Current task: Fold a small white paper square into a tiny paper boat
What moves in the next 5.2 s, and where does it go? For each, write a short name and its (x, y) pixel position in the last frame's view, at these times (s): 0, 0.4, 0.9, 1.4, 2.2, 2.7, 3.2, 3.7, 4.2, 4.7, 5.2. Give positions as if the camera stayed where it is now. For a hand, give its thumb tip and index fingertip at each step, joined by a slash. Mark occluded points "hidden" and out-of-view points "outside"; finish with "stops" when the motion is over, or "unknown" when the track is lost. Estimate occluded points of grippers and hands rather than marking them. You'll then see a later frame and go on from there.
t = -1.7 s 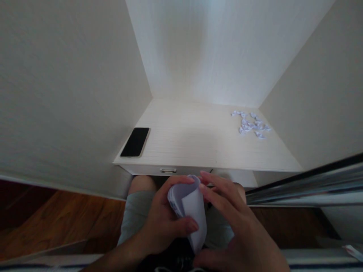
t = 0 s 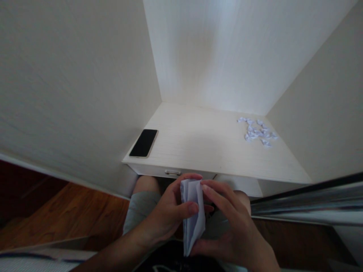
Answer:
stack of white paper squares: (192, 214) (190, 201) (186, 184) (181, 160) (176, 132) stops
white paper square: (200, 212) (202, 188) (218, 180) (246, 181) (221, 190) (235, 237) (233, 227) (225, 216) (206, 241) (196, 239) (196, 231)
left hand: (199, 207)/(199, 179) (198, 188)/(191, 172) (190, 169)/(188, 158) unknown
right hand: (192, 255)/(205, 189) (204, 204)/(204, 188) (231, 186)/(230, 184) (255, 192)/(249, 190) (232, 204)/(236, 198) (240, 236)/(246, 234) (239, 228)/(246, 224) (234, 217)/(238, 214) (210, 224)/(211, 216) (202, 223)/(201, 216) (204, 219)/(205, 215)

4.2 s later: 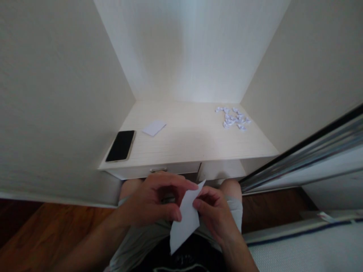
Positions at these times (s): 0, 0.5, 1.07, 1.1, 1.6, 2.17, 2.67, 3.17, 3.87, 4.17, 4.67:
stack of white paper squares: (154, 128) (154, 128) (154, 128) (154, 128) (154, 128) (154, 128) (156, 122) (158, 118) (152, 118) stops
white paper square: (187, 217) (178, 219) (179, 212) (179, 212) (175, 203) (192, 186) (205, 191) (206, 204) (201, 193) (189, 194) (159, 190)
white paper square: hidden hidden (177, 185) (178, 184) (168, 184) (154, 123) hidden hidden hidden hidden hidden
left hand: (184, 223)/(198, 190) (173, 219)/(183, 181) (171, 191)/(175, 187) (171, 187)/(173, 187) (177, 184)/(178, 180) (159, 114)/(158, 111) unknown
right hand: (193, 204)/(193, 198) (185, 206)/(185, 200) (187, 202)/(189, 199) (186, 201)/(189, 198) (184, 197)/(185, 184) (201, 191)/(200, 196) (213, 198)/(211, 204) (215, 210)/(211, 218) (217, 201)/(214, 192) (203, 221)/(204, 208) (192, 245)/(192, 233)

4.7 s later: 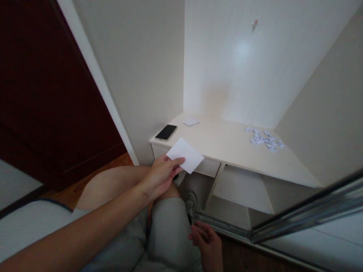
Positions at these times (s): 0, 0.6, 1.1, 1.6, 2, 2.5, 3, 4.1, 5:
white paper square: (185, 156) (199, 136) (227, 139) (215, 135) (215, 127) (216, 127) (219, 128) stops
left hand: (186, 160)/(185, 153) (195, 142)/(197, 133) (223, 134)/(224, 134) (215, 130)/(214, 130) (215, 126)/(212, 121) (217, 128)/(217, 123) (218, 123)/(219, 124) (218, 127)/(218, 125) (218, 127)/(218, 126)
right hand: (194, 229)/(196, 226) (226, 228)/(228, 215) (242, 190)/(242, 181) (229, 137)/(226, 132) (221, 135)/(218, 129) (221, 132)/(219, 131) (222, 129)/(222, 130) (223, 127)/(224, 128) (223, 128)/(224, 127)

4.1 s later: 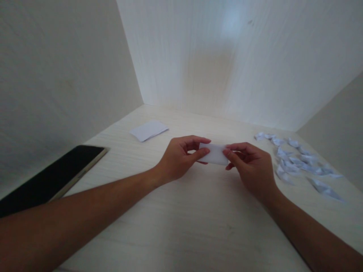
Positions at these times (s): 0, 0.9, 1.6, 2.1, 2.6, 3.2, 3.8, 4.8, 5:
white paper square: (214, 154) (213, 155) (212, 156) (212, 157) (212, 159) (211, 162) (210, 166) stops
left hand: (212, 152)/(211, 143) (212, 151)/(210, 145) (212, 151)/(209, 145) (212, 153)/(209, 148) (212, 156)/(212, 151) (213, 159)/(213, 154) (214, 162)/(216, 159) stops
right hand: (223, 151)/(225, 150) (224, 153)/(226, 148) (224, 154)/(225, 149) (223, 154)/(225, 150) (222, 156)/(223, 153) (220, 158)/(220, 156) (218, 164)/(218, 159) (219, 158)/(219, 161) (220, 157)/(220, 162)

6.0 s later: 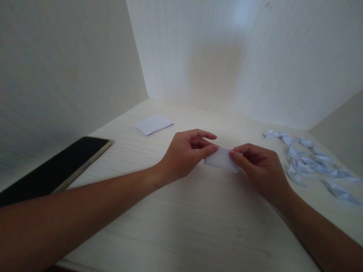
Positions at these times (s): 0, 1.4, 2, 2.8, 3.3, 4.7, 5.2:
white paper square: (221, 159) (224, 161) (220, 166) (225, 162) (226, 163) (228, 160) (228, 159)
left hand: (221, 150)/(217, 140) (222, 152)/(217, 143) (225, 158)/(218, 147) (228, 170)/(224, 147) (232, 174)/(224, 152) (226, 180)/(229, 164) (224, 178)/(228, 164)
right hand: (229, 154)/(229, 158) (228, 155)/(227, 167) (226, 157)/(231, 171) (230, 151)/(235, 165) (229, 151)/(237, 166) (232, 149)/(229, 144) (233, 150)/(230, 144)

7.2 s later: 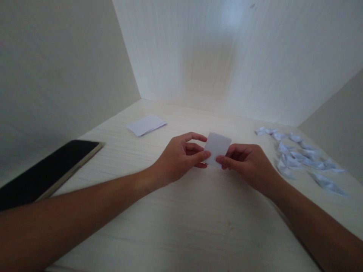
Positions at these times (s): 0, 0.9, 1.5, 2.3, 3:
white paper square: (217, 150) (205, 164) (212, 165) (215, 156) (215, 157)
left hand: (216, 155)/(208, 143) (215, 160)/(210, 147) (213, 160)/(217, 152) (212, 154)/(209, 146) (212, 153)/(209, 147)
right hand: (216, 158)/(223, 165) (209, 167)/(211, 178) (214, 159)/(214, 169) (219, 155)/(218, 145) (219, 156)/(218, 146)

